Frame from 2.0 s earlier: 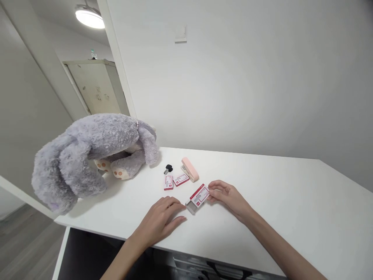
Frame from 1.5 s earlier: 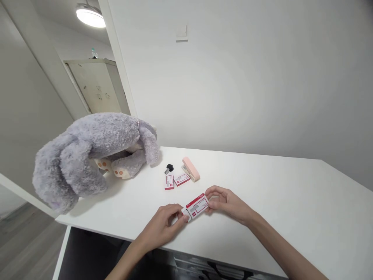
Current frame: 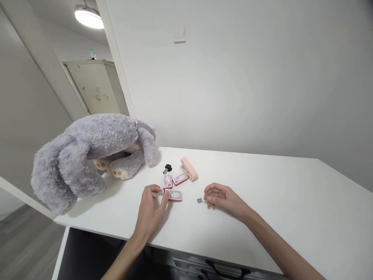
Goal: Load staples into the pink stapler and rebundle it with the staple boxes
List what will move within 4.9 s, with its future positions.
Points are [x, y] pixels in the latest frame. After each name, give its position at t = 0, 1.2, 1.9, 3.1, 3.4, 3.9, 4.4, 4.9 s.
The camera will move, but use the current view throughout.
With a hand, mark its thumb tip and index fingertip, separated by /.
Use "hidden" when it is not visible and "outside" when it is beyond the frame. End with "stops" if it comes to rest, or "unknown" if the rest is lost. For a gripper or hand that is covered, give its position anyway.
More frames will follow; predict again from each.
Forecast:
pink stapler: [189, 169] [189, 169] [197, 170] [211, 208] stops
left hand: [167, 193]/[162, 194] [181, 216]/[184, 214] [179, 218]/[182, 221] [196, 217]/[200, 207] [204, 217]/[205, 210] [199, 211]/[200, 212] [200, 215]/[200, 216] [205, 216]/[200, 218]
right hand: [207, 198]/[205, 194] [204, 187]/[205, 186] [202, 174]/[203, 177] [221, 211]/[216, 209] [221, 211]/[217, 208] [219, 213]/[213, 208] [209, 218]/[207, 209] [208, 216]/[207, 212]

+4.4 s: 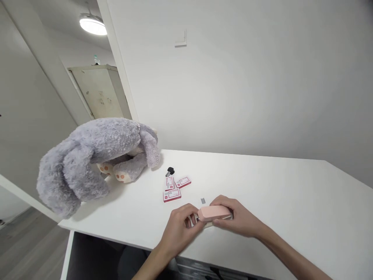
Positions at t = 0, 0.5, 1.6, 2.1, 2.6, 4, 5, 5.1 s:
pink stapler: [213, 214] [213, 213] [213, 215] [218, 217] [222, 218] [223, 216] [226, 211] [227, 211]
small silver strip of staples: [203, 201] [203, 201] [203, 201] [203, 201] [203, 200] hidden [220, 212] [220, 212]
left hand: [204, 220]/[204, 221] [209, 221]/[204, 222] [212, 227]/[212, 222] [211, 228]/[208, 218] [202, 202]/[205, 196] [203, 202]/[205, 199] [221, 215]/[222, 211] [222, 215]/[223, 211]
right hand: [214, 223]/[211, 213] [213, 221]/[212, 216] [217, 219]/[211, 214] [231, 211]/[223, 203] [236, 209]/[230, 201] [236, 208]/[230, 200] [234, 205]/[227, 199] [234, 205]/[226, 200]

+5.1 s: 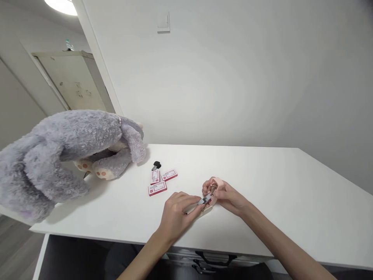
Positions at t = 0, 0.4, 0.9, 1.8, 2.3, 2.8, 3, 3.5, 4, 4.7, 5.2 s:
pink stapler: [206, 201] [207, 201] [206, 201] [203, 195] [202, 193] [202, 192] [202, 192] [203, 186] stops
red and white staple box: [157, 188] [157, 188] [157, 188] [157, 188] [157, 188] [157, 188] [160, 188] [161, 188] [163, 189] [167, 195] [167, 195]
left hand: [203, 205]/[204, 201] [205, 206]/[207, 203] [206, 207]/[206, 201] [196, 201]/[196, 198] [196, 200]/[193, 195] [171, 202]/[172, 192] [164, 197]/[163, 186] [164, 198]/[162, 183] [164, 198]/[165, 184] [168, 200]/[168, 192] [168, 198]/[168, 187]
right hand: [214, 194]/[208, 190] [213, 195]/[207, 191] [213, 194]/[207, 191] [205, 195]/[198, 187] [199, 199]/[195, 184] [199, 198]/[195, 183] [200, 197]/[196, 182] [204, 190]/[202, 175] [204, 189]/[201, 177] [205, 191]/[203, 175] [205, 189]/[204, 172]

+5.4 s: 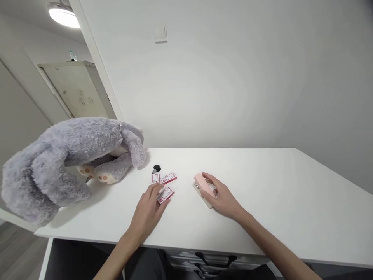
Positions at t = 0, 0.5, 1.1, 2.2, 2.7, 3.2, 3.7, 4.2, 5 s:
pink stapler: [203, 189] [202, 192] [201, 196] stops
red and white staple box: [165, 194] [190, 203] [191, 201] [190, 211] stops
red and white staple box: [168, 178] [168, 178] [168, 178] [175, 198] [189, 200] [190, 198] [191, 201] stops
red and white staple box: [156, 179] [156, 179] [156, 179] [156, 179] [156, 179] [156, 179] [157, 179] [170, 184] [169, 193]
left hand: [168, 199]/[166, 187] [193, 215]/[190, 196] [188, 205]/[186, 187] [181, 204]/[174, 191] [199, 217]/[184, 194] [193, 206]/[189, 189] [166, 189]/[161, 178] [174, 195]/[175, 181] [170, 195]/[169, 182]
right hand: [203, 191]/[202, 174] [202, 193]/[201, 173] [205, 186]/[204, 174] [208, 179]/[208, 179] [207, 179]/[207, 179] [208, 180]/[207, 179] stops

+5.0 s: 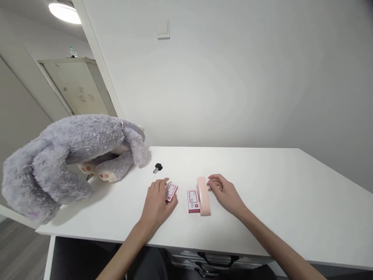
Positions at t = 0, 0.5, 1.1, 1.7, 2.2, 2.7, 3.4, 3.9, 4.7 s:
red and white staple box: [171, 192] [184, 196] [191, 198] [193, 198] [193, 198] [193, 198] [193, 198] [193, 198] [196, 197]
black-headed keys: [158, 167] [158, 167] [158, 167] [158, 167] [161, 167] [183, 177] [190, 185] [189, 187] [194, 185]
left hand: [172, 194]/[171, 181] [187, 198]/[184, 187] [184, 195]/[186, 189] [183, 194]/[187, 189] [167, 177]/[162, 164] [174, 185]/[184, 168] [179, 189]/[189, 171] [164, 180]/[166, 170] [164, 178]/[166, 172]

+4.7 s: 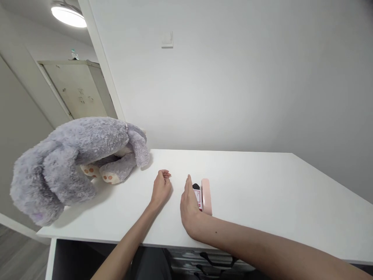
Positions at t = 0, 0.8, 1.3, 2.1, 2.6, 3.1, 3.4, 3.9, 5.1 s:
pink stapler: [206, 196] [248, 190] [283, 188] [292, 191] stops
red and white staple box: [198, 198] hidden hidden [282, 193] stops
black-headed keys: [196, 187] [230, 180] [244, 181] [268, 184] stops
left hand: [167, 179]/[169, 174] [169, 179]/[169, 173] [169, 179]/[168, 173] [170, 179]/[171, 173] [176, 189]/[179, 185] [176, 201]/[177, 191] stops
right hand: [176, 217]/[169, 206] [218, 198]/[210, 184] [258, 194]/[245, 186] [239, 208]/[233, 194] [221, 197]/[219, 183] [212, 189]/[213, 178] [213, 188]/[213, 178] [215, 188]/[213, 179] [217, 189]/[214, 180]

